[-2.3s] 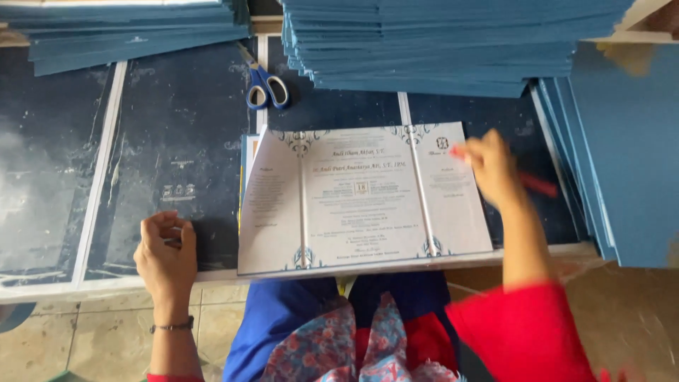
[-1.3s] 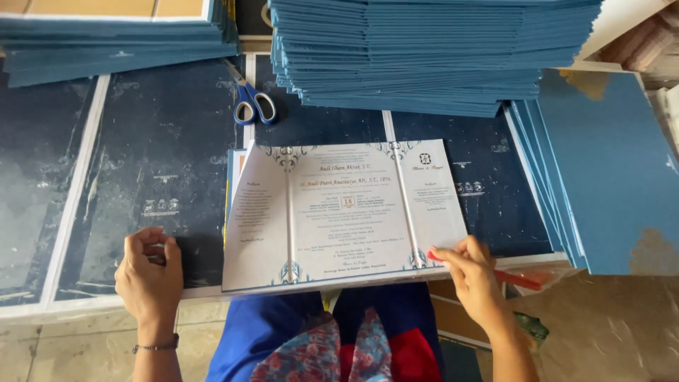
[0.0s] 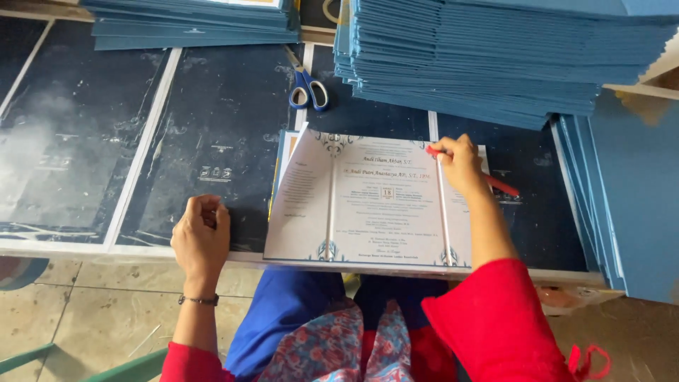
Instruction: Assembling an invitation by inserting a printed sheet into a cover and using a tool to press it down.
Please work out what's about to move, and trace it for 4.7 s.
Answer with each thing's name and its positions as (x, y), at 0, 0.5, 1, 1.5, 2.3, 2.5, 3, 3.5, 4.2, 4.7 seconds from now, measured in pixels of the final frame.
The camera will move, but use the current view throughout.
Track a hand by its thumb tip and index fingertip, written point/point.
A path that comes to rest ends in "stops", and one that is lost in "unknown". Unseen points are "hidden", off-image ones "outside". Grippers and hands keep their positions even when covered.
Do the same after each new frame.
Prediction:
red stick-shaped pressing tool: (473, 172) (467, 221) (433, 252) (422, 156) (390, 165) (381, 253) (370, 165) (361, 149) (349, 144) (336, 193)
right hand: (441, 157)/(433, 150) (434, 215)/(418, 209) (402, 249)/(380, 243) (390, 147)/(380, 138) (357, 159)/(349, 153) (349, 258)/(329, 254) (338, 162)/(331, 160) (328, 145)/(319, 140) (317, 140)/(306, 134) (296, 195)/(310, 196)

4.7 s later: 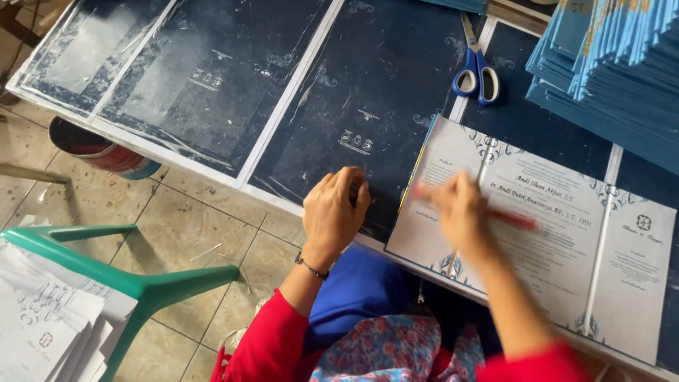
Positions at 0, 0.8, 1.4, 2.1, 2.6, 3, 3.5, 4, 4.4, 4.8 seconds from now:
red stick-shaped pressing tool: (474, 208) (474, 137) (613, 231) (617, 235) (438, 192) (394, 225) outside (551, 284) (532, 277) (641, 271)
left hand: (366, 186)/(361, 179) (401, 230)/(405, 202) (408, 232)/(413, 195) (407, 234)/(411, 198) (399, 254)/(400, 184) (430, 208)/(453, 160) (479, 182)/(473, 133) (475, 175)/(461, 127) (478, 195)/(458, 141) (453, 201)/(445, 149)
right hand: (426, 193)/(440, 200) (439, 117)/(430, 105) (639, 201)/(635, 187) (635, 205)/(639, 199) (424, 184)/(410, 165) (395, 240)/(399, 210) (618, 349)/(622, 324) (563, 250)/(542, 274) (535, 249)/(544, 232) (663, 244)/(666, 228)

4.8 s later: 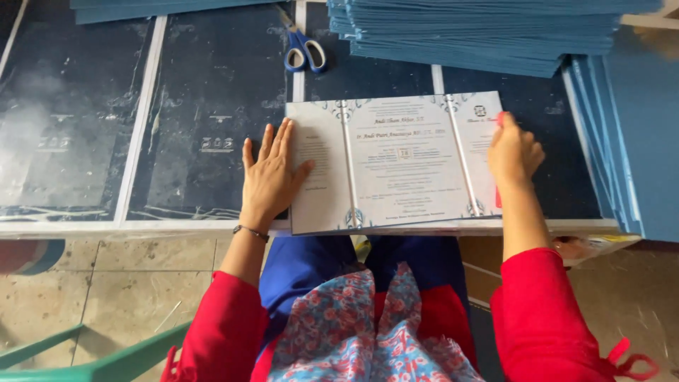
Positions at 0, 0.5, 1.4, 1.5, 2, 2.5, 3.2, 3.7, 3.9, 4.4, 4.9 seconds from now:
red stick-shaped pressing tool: (500, 159) (343, 122) (411, 164) (419, 169) (461, 194) (510, 131) (458, 258) (481, 254) (474, 218) (450, 123) (456, 257)
left hand: (315, 163)/(291, 124) (304, 163)/(280, 121) (257, 143)/(264, 118) (302, 154)/(286, 124) (345, 230)/(310, 175) (326, 238)/(305, 185) stops
right hand: (502, 131)/(501, 118) (333, 117)/(327, 99) (280, 194)/(277, 196) (311, 213)/(300, 207) (459, 186)/(462, 167) (507, 117)/(504, 107) (453, 229)/(457, 203) (473, 224)/(478, 205) (465, 187)/(467, 169) (445, 102)/(449, 92) (460, 226)/(465, 204)

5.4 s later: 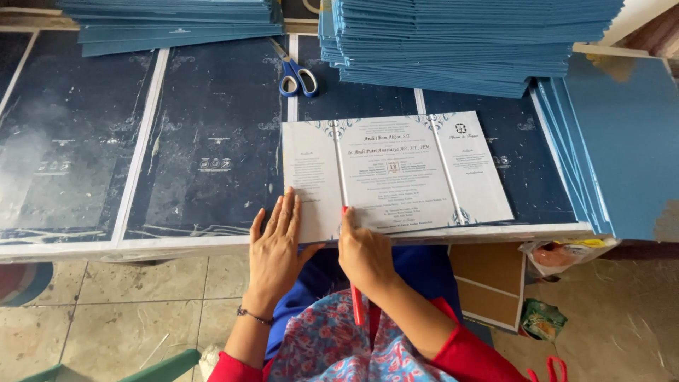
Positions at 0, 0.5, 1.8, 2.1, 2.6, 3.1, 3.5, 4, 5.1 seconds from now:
printed white invitation sheet on blue cover: (394, 175) (394, 175) (379, 200) (376, 200) (536, 225) outside (638, 160) (596, 133) hidden
red stick-shaped pressing tool: (352, 265) (369, 183) (502, 262) (499, 248) (605, 296) outside (645, 279) (625, 215) (458, 199)
left hand: (325, 247)/(299, 199) (325, 249)/(300, 199) (277, 260)/(266, 217) (275, 248)/(261, 210) (268, 240)/(264, 210) (266, 233)/(266, 208) (259, 233)/(263, 211) (204, 196)/(196, 186) (206, 197)/(191, 180)
right hand: (345, 237)/(350, 208) (355, 160)/(357, 143) (488, 238)/(486, 239) (472, 219)/(476, 228) (669, 279)/(666, 259) outside outside/(674, 240) (585, 213)/(599, 230) (432, 193)/(439, 187)

